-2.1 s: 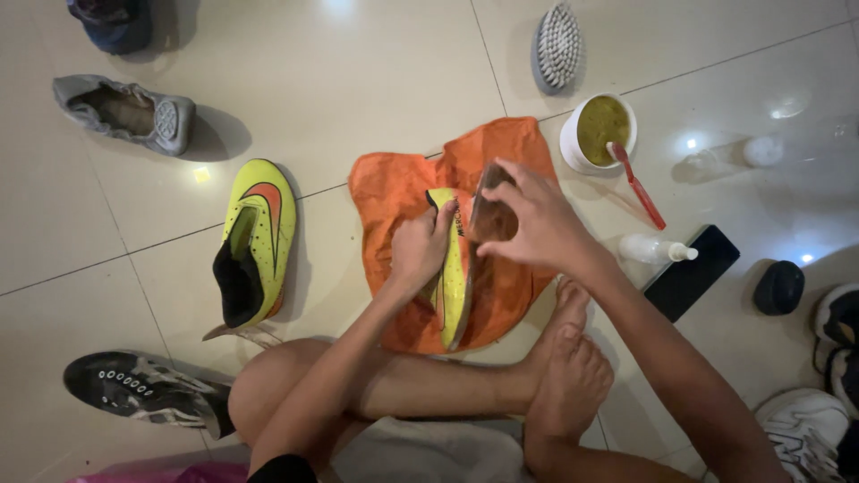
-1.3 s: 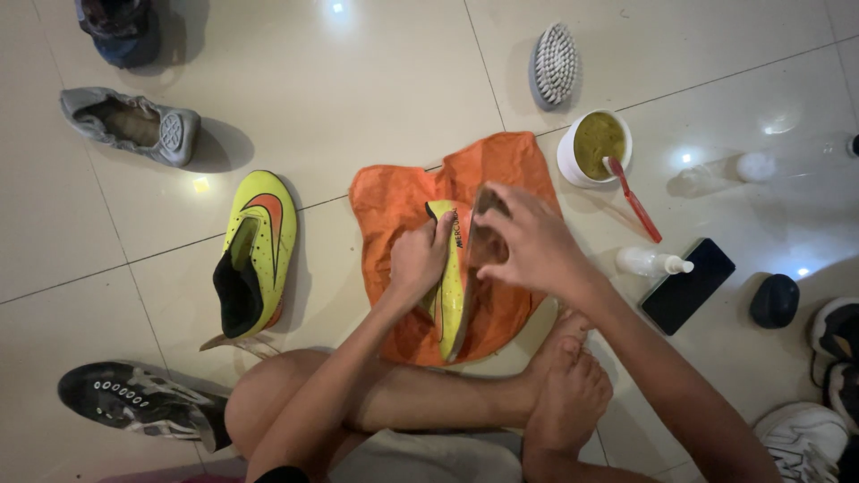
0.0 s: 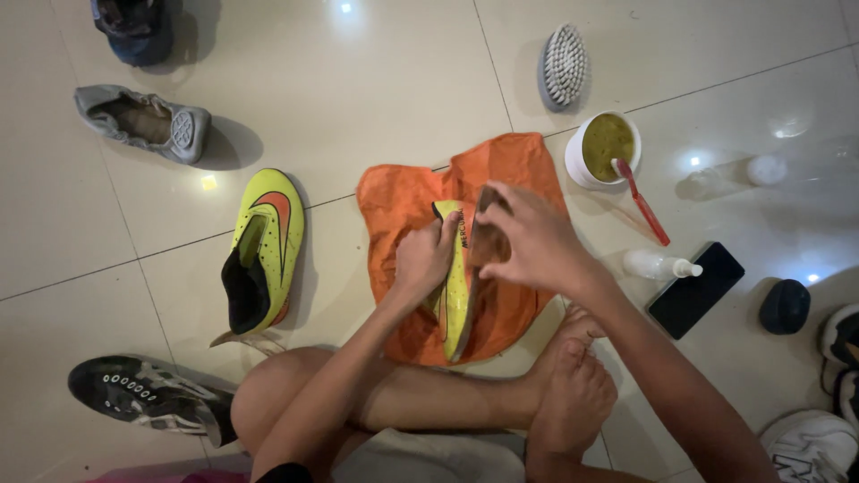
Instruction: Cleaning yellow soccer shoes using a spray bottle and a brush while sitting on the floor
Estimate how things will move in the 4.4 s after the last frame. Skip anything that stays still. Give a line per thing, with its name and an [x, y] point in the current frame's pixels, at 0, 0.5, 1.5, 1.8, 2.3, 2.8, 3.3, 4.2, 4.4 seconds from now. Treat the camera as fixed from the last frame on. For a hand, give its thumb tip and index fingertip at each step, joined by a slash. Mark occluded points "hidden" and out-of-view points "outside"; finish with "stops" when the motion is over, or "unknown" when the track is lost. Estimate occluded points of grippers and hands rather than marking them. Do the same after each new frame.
brown wooden scrub brush: [489, 231] [484, 248] [481, 253] [483, 246] [489, 235] [486, 236] [491, 233] [489, 233] [486, 244]
left hand: [459, 219]/[446, 250] [458, 217]/[448, 249] [458, 219]/[448, 250] [457, 218]/[447, 250] [462, 242]/[451, 241] [461, 260]/[454, 249] stops
right hand: [488, 279]/[487, 223] [486, 295]/[481, 239] [478, 296]/[476, 242] [481, 287]/[481, 234] [487, 280]/[489, 228] [481, 282]/[478, 228] [488, 281]/[486, 228] [491, 278]/[482, 224] [492, 286]/[476, 230]

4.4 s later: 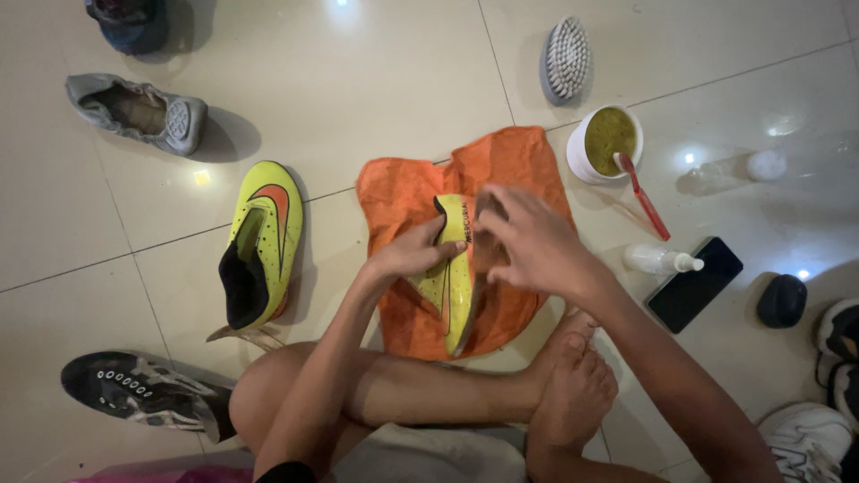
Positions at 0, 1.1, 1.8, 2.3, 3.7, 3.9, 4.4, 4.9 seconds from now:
brown wooden scrub brush: [490, 235] [495, 214] [497, 242] [494, 237] [505, 216] [499, 253] [501, 224] [504, 226]
right hand: [496, 277]/[480, 220] [496, 261]/[495, 209] [499, 288]/[493, 238] [497, 281]/[489, 231] [503, 267]/[502, 209] [490, 301]/[490, 253] [493, 272]/[495, 223] [495, 272]/[500, 225]

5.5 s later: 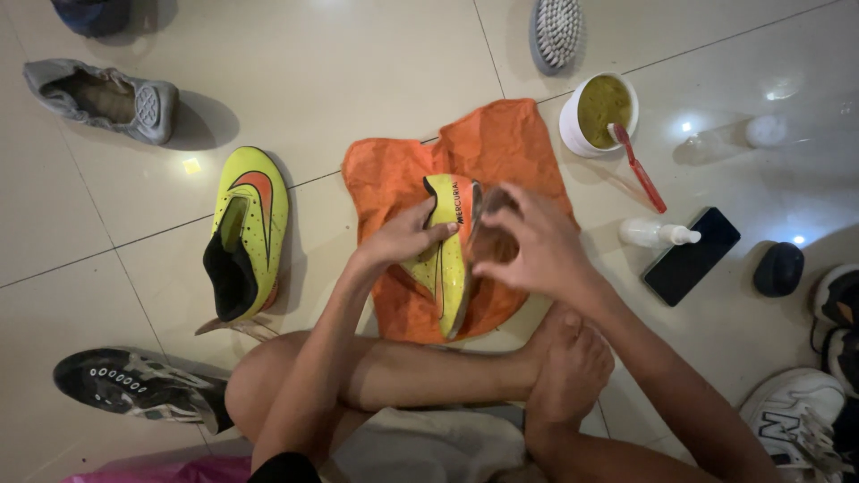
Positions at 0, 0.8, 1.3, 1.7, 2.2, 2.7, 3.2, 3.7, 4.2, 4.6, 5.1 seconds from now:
brown wooden scrub brush: [491, 232] [524, 206] stops
small white spray bottle: [656, 233] [656, 233] [656, 233] [664, 235] [617, 224] [581, 226] [568, 219] [559, 227] [543, 235] stops
right hand: [476, 273]/[486, 221] [589, 185]/[567, 179] [643, 265]/[650, 268] [637, 250]/[698, 230] [597, 235]/[672, 174] [568, 242]/[573, 187] [558, 229]/[557, 179] [548, 238]/[543, 192] [530, 247]/[524, 199] stops

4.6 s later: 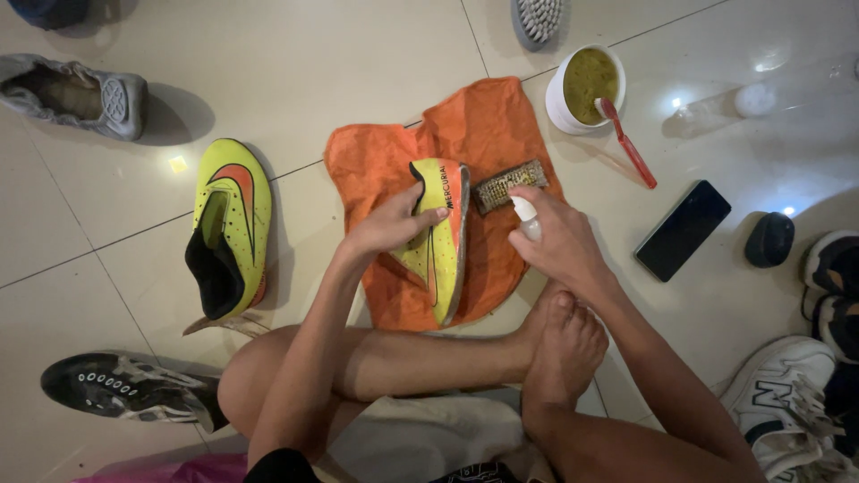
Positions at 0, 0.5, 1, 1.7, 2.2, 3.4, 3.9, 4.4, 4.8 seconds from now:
small white spray bottle: [529, 223] [527, 221] [523, 222] [521, 224] [522, 222] [528, 219] [552, 207] stops
right hand: [517, 233]/[510, 189] [518, 228]/[509, 188] [520, 227]/[505, 191] [517, 230]/[499, 195] [517, 231]/[501, 194] [524, 228]/[511, 189] [546, 214]/[540, 176] stops

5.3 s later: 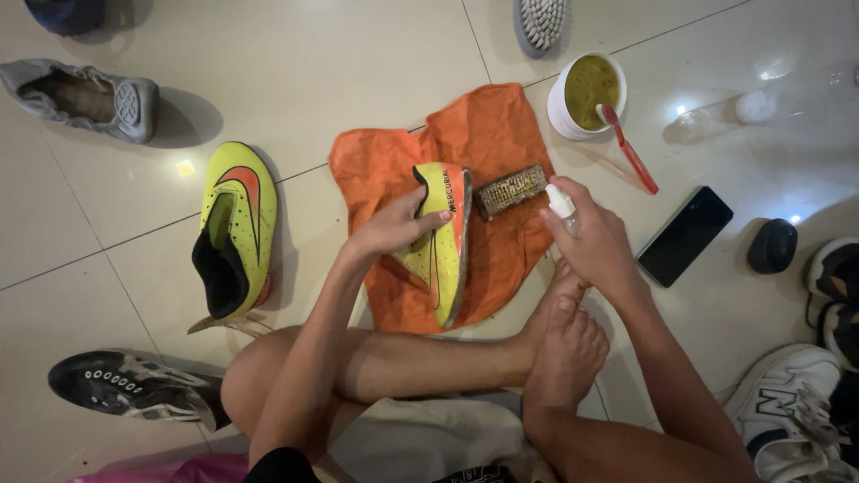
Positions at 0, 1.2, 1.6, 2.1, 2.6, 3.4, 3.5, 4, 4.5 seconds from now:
brown wooden scrub brush: [513, 192] [513, 192] [514, 192] [483, 182] [478, 176] [478, 179] [479, 181] [479, 200] [480, 189]
small white spray bottle: [565, 211] [634, 212] stops
left hand: [443, 221]/[443, 207] [442, 217]/[440, 210] [442, 217]/[440, 209] [437, 223]/[441, 206] [440, 222]/[442, 207] [437, 217]/[438, 207] [438, 219]/[437, 210] [440, 233]/[441, 219] [440, 242]/[437, 229]
right hand: [541, 213]/[554, 175] [546, 214]/[525, 152] [541, 206]/[517, 156] [493, 205]/[472, 186] [474, 220]/[454, 178] [466, 228]/[458, 173] [468, 232]/[459, 180] [473, 245]/[462, 188] [476, 244]/[458, 162]

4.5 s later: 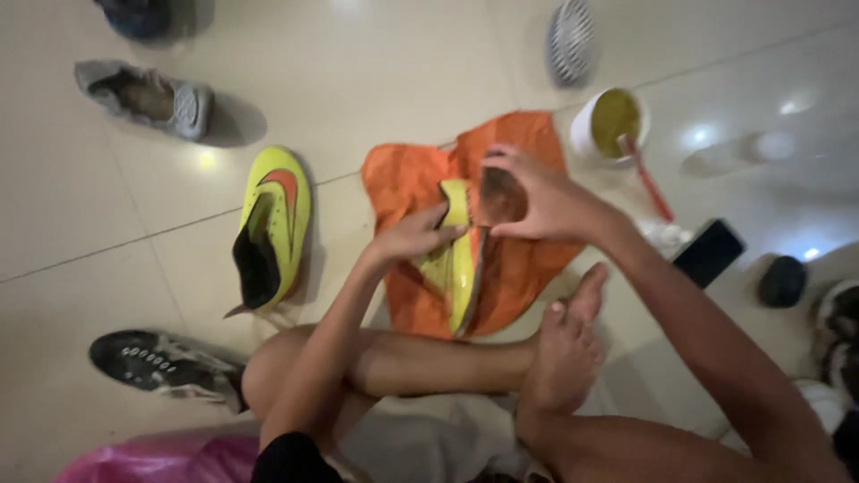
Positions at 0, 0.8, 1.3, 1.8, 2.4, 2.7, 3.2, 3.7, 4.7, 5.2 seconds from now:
brown wooden scrub brush: [501, 192] [506, 188] [503, 183] [503, 191] [500, 188] [502, 226] [504, 213] [508, 200] [494, 188] [502, 186]
left hand: [459, 241]/[456, 231] [454, 235]/[459, 222] [457, 235]/[461, 219] [457, 231]/[461, 220] [454, 229]/[460, 218] [453, 231]/[461, 218] [455, 235]/[461, 218] [458, 242]/[464, 224] [457, 222]/[457, 236] [461, 229]/[453, 243]
right hand: [494, 243]/[482, 167] [508, 233]/[495, 168] [504, 227]/[493, 165] [499, 238]/[494, 171] [498, 237]/[493, 170] [502, 269]/[494, 206] [500, 260]/[491, 191] [505, 241]/[494, 178] [501, 224]/[483, 167] [507, 231]/[488, 167]

